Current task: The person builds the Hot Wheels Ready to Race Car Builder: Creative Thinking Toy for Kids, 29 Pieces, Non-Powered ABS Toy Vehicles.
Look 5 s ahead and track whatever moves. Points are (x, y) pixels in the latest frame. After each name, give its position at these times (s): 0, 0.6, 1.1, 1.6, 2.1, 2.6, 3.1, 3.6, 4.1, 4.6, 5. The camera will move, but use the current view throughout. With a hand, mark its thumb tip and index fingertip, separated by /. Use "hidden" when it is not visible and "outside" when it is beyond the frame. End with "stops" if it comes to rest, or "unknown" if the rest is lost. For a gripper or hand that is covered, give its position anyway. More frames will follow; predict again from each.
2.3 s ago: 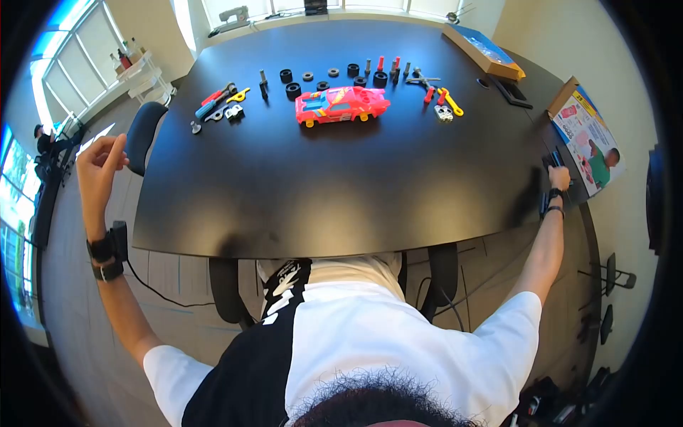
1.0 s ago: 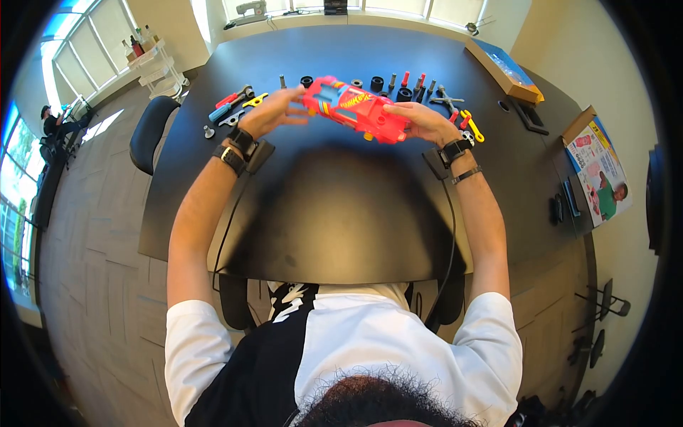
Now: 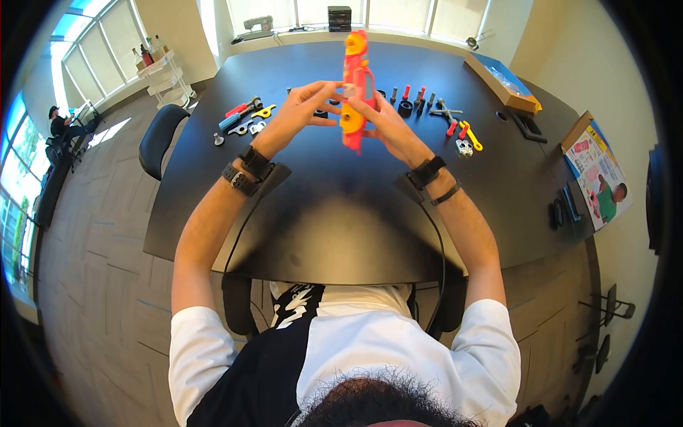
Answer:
red toy car body: (356, 91) (333, 94) (349, 98) (334, 103) (351, 92) (363, 80) (366, 75) (365, 72) (361, 82) (369, 81) (374, 80)
black toy tire: (320, 113) (320, 113) (320, 113) (320, 113) (320, 113) (320, 113) (320, 113) (321, 119) (332, 85) (359, 92) (364, 88)
left hand: (339, 90)/(338, 82) (324, 79)/(323, 77) (324, 79)/(329, 79) (327, 78)/(326, 86) (318, 82)/(329, 77) (299, 66)/(301, 62) (317, 113)/(317, 105) (318, 123)/(317, 115) (333, 92)/(323, 69) (346, 108)/(334, 101) (308, 75)/(301, 76)
right hand: (354, 98)/(355, 91) (358, 86)/(352, 82) (364, 90)/(335, 100) (348, 92)/(338, 93) (377, 79)/(347, 88) (392, 70)/(361, 80) (392, 68)/(361, 77) (394, 65)/(363, 72) (386, 74)/(357, 77) (396, 70)/(368, 68) (399, 67)/(374, 70)

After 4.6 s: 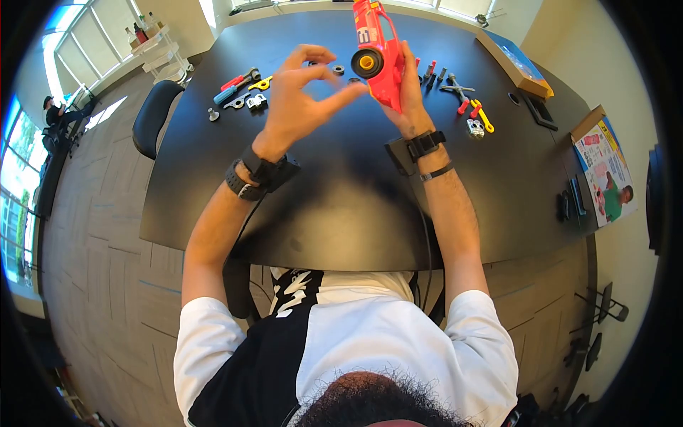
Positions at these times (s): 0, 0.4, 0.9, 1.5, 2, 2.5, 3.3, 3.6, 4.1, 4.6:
red toy car body: (379, 51) (385, 50) (385, 52) (385, 53) (387, 51) (394, 48) (385, 46) stops
black toy tire: (367, 63) (372, 60) (374, 58) (373, 59) (377, 57) (390, 55) (379, 59) stops
black washer ring: (354, 84) (354, 84) (354, 84) (354, 84) (354, 84) (363, 64) (383, 57) stops
left hand: (353, 80)/(339, 72) (309, 43)/(301, 45) (291, 79)/(283, 71) (294, 64)/(285, 61) (335, 70)/(329, 68) (356, 67)/(350, 58) (365, 69)/(384, 46) (370, 67)/(373, 41) (368, 65)/(385, 37) (365, 66)/(380, 46)
right hand: (409, 41)/(377, 38) (413, 38)/(384, 40) (411, 40)/(385, 42) (411, 40)/(385, 43) (415, 38)/(387, 40) (422, 39)/(393, 38) (413, 42)/(383, 40) stops

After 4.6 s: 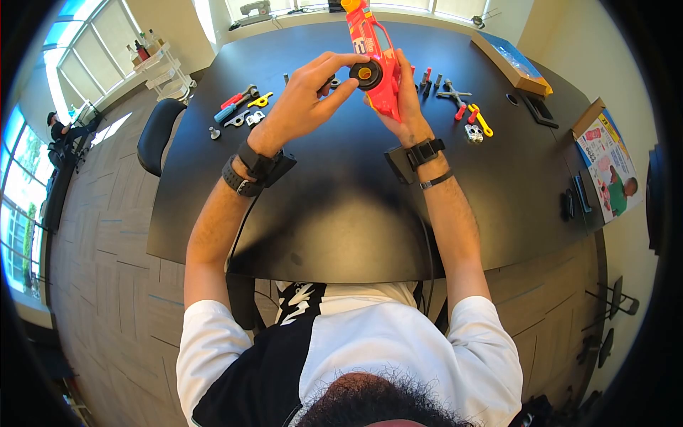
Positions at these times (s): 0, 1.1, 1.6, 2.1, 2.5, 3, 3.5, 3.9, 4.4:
black toy tire: (367, 74) (367, 74) (366, 75) (368, 70) (366, 71) (354, 76) (354, 76) (346, 85) (359, 70)
black toy bolt: hidden hidden hidden (314, 85) (311, 71) (337, 73) (341, 73) (349, 72) (356, 71)
left hand: (354, 80)/(367, 59) (364, 83)/(359, 64) (365, 84)/(355, 68) (307, 83)/(323, 71) (321, 74)/(320, 49) (346, 78)/(349, 54) (344, 78)/(355, 22) (366, 86)/(364, 20) (324, 62)/(306, 29)
right hand: (403, 47)/(374, 54) (404, 47)/(370, 53) (405, 46)/(369, 48) (408, 45)/(379, 48) (407, 45)/(378, 48) (399, 46)/(363, 48) (396, 47)/(363, 48) (388, 47)/(352, 49) (402, 43)/(367, 47)

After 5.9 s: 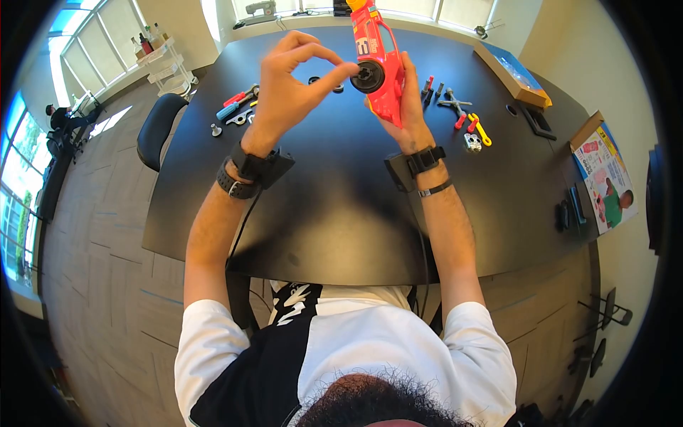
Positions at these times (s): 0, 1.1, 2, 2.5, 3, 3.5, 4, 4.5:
black toy tire: (368, 77) (369, 75) (379, 73) (378, 78) (368, 86) (372, 83) (379, 84) (381, 85)
black toy tire: (314, 81) (314, 81) (314, 81) (316, 83) (342, 17) (360, 9) (367, 10) (367, 13)
black toy bolt: (365, 75) (366, 74) (378, 72) (376, 77) (365, 85) (369, 82) (376, 84) (379, 84)
black washer ring: (367, 76) (367, 75) (378, 73) (377, 78) (367, 86) (370, 83) (377, 84) (380, 85)
gray washer ring: (338, 88) (338, 88) (338, 88) (338, 88) (338, 88) (338, 88) (338, 88) (332, 27)
left hand: (345, 70)/(339, 57) (371, 87)/(365, 59) (306, 69)/(303, 62) (312, 88)/(310, 83) (339, 25)/(334, 5) (326, 18)/(326, 13) (339, 87)/(340, 77) (336, 35)/(333, 23)
right hand: (408, 51)/(376, 52) (412, 49)/(378, 52) (417, 50)/(391, 52) (418, 54)/(392, 54) (404, 60)/(378, 62) (409, 56)/(380, 59) (415, 57)/(385, 61) (415, 59)/(387, 63)

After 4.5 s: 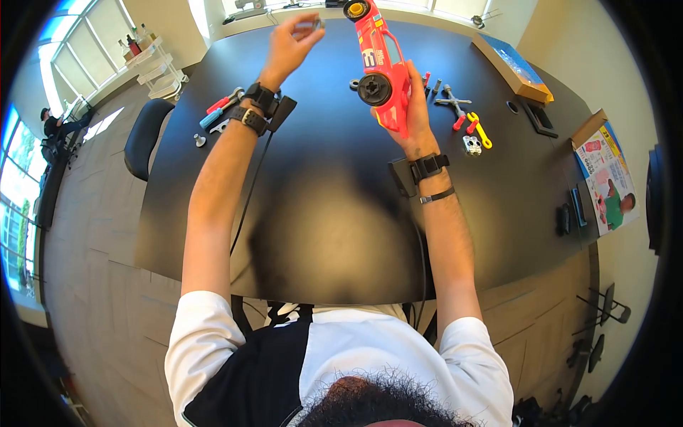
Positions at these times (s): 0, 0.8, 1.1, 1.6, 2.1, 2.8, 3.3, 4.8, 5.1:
red toy car body: (383, 67) (374, 68) (375, 67) (374, 68) (375, 67) (376, 65) (382, 62) (363, 76) (362, 76)
black toy tire: (375, 89) (362, 94) (365, 94) (364, 96) (365, 95) (366, 95) (374, 88) (349, 104) (350, 103)
black toy tire: (356, 10) (341, 7) (343, 7) (343, 5) (344, 3) (344, 2) (355, 2) (325, 19) (325, 21)
black toy bolt: (372, 88) (358, 94) (362, 93) (360, 94) (363, 95) (363, 95) (371, 88) (344, 104) (345, 102)
black washer ring: (374, 89) (359, 94) (363, 94) (361, 96) (364, 95) (364, 95) (373, 88) (346, 104) (346, 103)
gray washer ring: (319, 23) (336, 6) (339, 6) (338, 4) (338, 2) (340, 1) (352, 0) (321, 19) (321, 20)
gray toy bolt: (275, 88) (275, 88) (275, 88) (275, 88) (275, 88) (275, 88) (275, 88) (316, 19) (318, 20)
left hand: (324, 32)/(321, 18) (343, 14)/outside (337, 13)/outside (342, 10)/outside (346, 7)/outside (344, 13)/outside (280, 49)/(274, 41) (322, 27)/(322, 7) (317, 15)/outside
right hand: (413, 59)/(382, 63) (404, 58)/(371, 60) (407, 56)/(372, 57) (407, 55)/(371, 56) (407, 56)/(370, 58) (408, 57)/(371, 58) (417, 55)/(384, 58) (393, 62)/(361, 63) (393, 62)/(361, 63)

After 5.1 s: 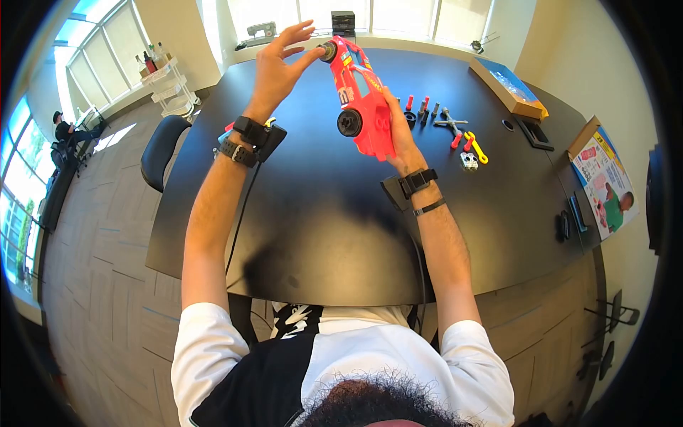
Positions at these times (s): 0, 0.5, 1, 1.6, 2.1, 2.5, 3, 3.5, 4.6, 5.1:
red toy car body: (361, 99) (359, 98) (359, 96) (356, 98) (354, 96) (355, 91) (349, 95) (309, 97) (306, 87) (301, 88)
black toy tire: (350, 123) (349, 123) (352, 122) (346, 125) (344, 126) (341, 121) (333, 122) hidden hidden hidden
black toy tire: (329, 51) (327, 49) (327, 46) (322, 46) (317, 41) (320, 38) (314, 43) hidden hidden hidden
black toy bolt: (346, 123) (345, 124) (348, 123) (342, 125) (340, 126) (337, 121) (328, 122) hidden hidden hidden
black washer ring: (347, 123) (346, 124) (349, 123) (343, 125) (341, 126) (338, 121) (330, 122) hidden hidden hidden
gray washer ring: (326, 51) (323, 49) (325, 46) (319, 45) (314, 41) (317, 38) hidden hidden hidden hidden
gray toy bolt: (322, 51) (321, 48) (323, 46) (316, 45) (311, 41) (314, 38) (310, 42) hidden hidden hidden
black toy tire: (410, 120) (410, 120) (410, 120) (410, 120) (410, 120) (410, 120) (410, 120) hidden (353, 85) (329, 94)
left hand: (321, 46)/(315, 23) (314, 48)/(305, 33) (308, 53)/(302, 33) (319, 47)/(315, 28) (303, 36)/(302, 23) (308, 41)/(310, 30) (309, 44)/(307, 36) (294, 71)/(319, 78) (285, 69)/(311, 67) (281, 71)/(304, 70)
right hand: (387, 86)/(360, 88) (385, 84)/(358, 88) (388, 83)/(358, 88) (385, 83)/(356, 86) (384, 79)/(354, 84) (385, 77)/(353, 81) (378, 79)/(349, 82) (358, 83)/(358, 89) (348, 87)/(353, 76) (360, 90)/(366, 113)

